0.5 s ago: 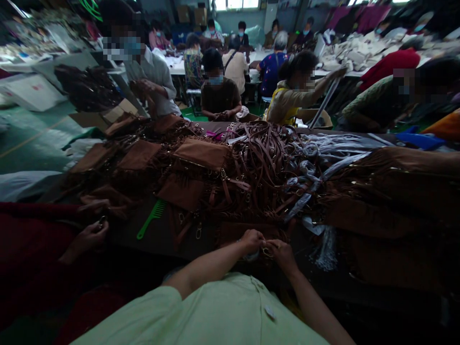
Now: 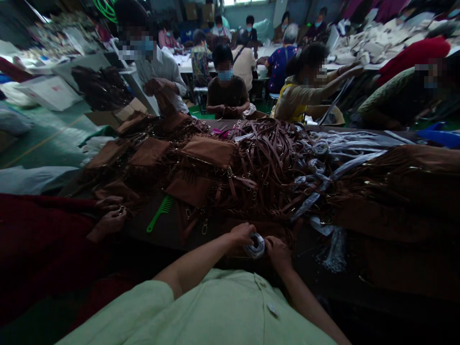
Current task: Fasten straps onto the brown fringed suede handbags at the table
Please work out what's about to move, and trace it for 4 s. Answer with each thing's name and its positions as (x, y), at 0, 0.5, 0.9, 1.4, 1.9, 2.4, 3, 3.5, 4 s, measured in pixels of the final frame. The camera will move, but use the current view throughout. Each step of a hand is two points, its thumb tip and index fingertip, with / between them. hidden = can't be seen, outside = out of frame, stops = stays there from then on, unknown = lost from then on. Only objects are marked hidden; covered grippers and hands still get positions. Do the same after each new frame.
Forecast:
coiled strap in white wrapping: (254, 246) (262, 250) (260, 270) hidden hidden hidden hidden hidden hidden
left hand: (255, 242)/(257, 232) (246, 259)/(248, 244) (249, 230)/(251, 228) (243, 241)/(248, 238) (245, 246)/(251, 243) (236, 244)/(232, 253) (236, 250)/(234, 252) (231, 240)/(229, 243) (233, 240)/(235, 241)
right hand: (266, 239)/(266, 240) (267, 244)/(267, 240) (263, 260)/(257, 252) (260, 248)/(260, 240) (262, 249)/(256, 245) (260, 252)/(261, 255) (240, 256)/(239, 259) (288, 258)/(290, 264) (289, 264)/(292, 270)

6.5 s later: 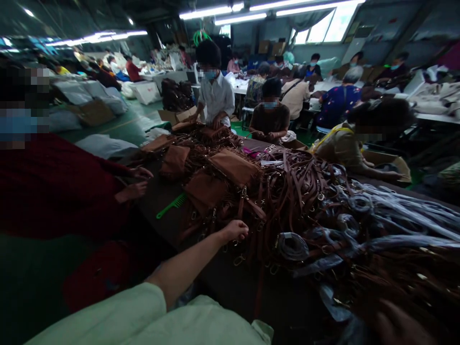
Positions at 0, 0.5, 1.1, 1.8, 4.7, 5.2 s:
brown fringed suede handbag: (234, 168) (234, 167) (264, 218) (252, 272) (247, 263) (246, 266)
left hand: (250, 227)/(247, 227) (224, 160)/(223, 163) (234, 202)/(238, 198) (264, 312)/(267, 315) unknown

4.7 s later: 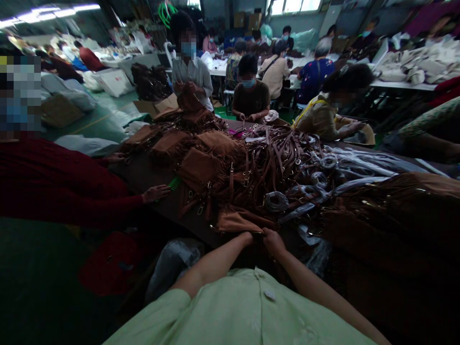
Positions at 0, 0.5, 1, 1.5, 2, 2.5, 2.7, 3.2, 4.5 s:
brown fringed suede handbag: (241, 221) (241, 223) (243, 229) stops
right hand: (266, 238)/(261, 236) (266, 240)/(261, 236) (264, 238)/(260, 236) (254, 245)/(254, 245) (277, 248)/(273, 247) (283, 254)/(281, 258) (280, 254)/(275, 254) (280, 265)/(275, 264) (253, 248)/(251, 252)

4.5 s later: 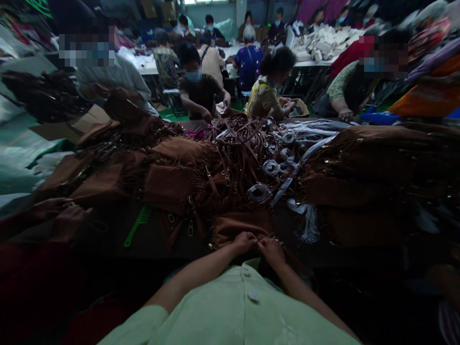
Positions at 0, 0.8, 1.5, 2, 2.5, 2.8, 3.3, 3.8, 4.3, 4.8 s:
coiled strap in white wrapping: (259, 193) (259, 193) (259, 193) (257, 195) (237, 206) (233, 218) (234, 219) (232, 218) (235, 218) (237, 220)
left hand: (255, 242)/(256, 242) (256, 239)/(253, 238) (251, 208)/(251, 208) (254, 193)/(251, 190) (235, 208)/(232, 209) (235, 223)/(236, 238) (248, 232)/(247, 223) (247, 228)/(246, 225) (247, 228)/(249, 226) (249, 231)/(251, 231)
right hand: (259, 243)/(259, 247) (259, 236)/(255, 240) (257, 232)/(254, 234) (258, 233)/(255, 236) (257, 233)/(254, 236) stops

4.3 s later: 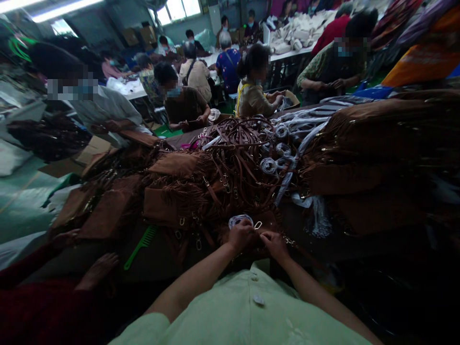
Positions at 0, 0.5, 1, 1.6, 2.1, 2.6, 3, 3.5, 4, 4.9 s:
left hand: (253, 233)/(255, 231) (256, 237)/(258, 235) (258, 238)/(257, 236) (257, 232)/(255, 236) (257, 228)/(259, 229) (258, 234)/(262, 231) (262, 232)/(261, 230) (260, 238)/(260, 233) stops
right hand: (262, 236)/(260, 237) (261, 237)/(259, 239) (260, 237)/(258, 239) (265, 239)/(259, 237) (265, 229)/(264, 231) (272, 218)/(272, 219) (264, 230)/(265, 229) (262, 236)/(261, 236) (261, 237)/(261, 238) (262, 238)/(260, 240)

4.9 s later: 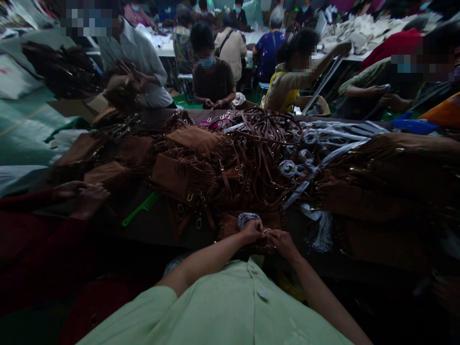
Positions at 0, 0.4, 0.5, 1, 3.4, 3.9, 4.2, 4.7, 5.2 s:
brown fringed suede handbag: (251, 232) (251, 232) (251, 232) (250, 229) (252, 224) (254, 225) (252, 221) (251, 227) (255, 229)
right hand: (267, 236)/(264, 237) (265, 236)/(262, 238) (265, 235)/(262, 238) (264, 235)/(262, 239) (254, 238)/(249, 232) unknown

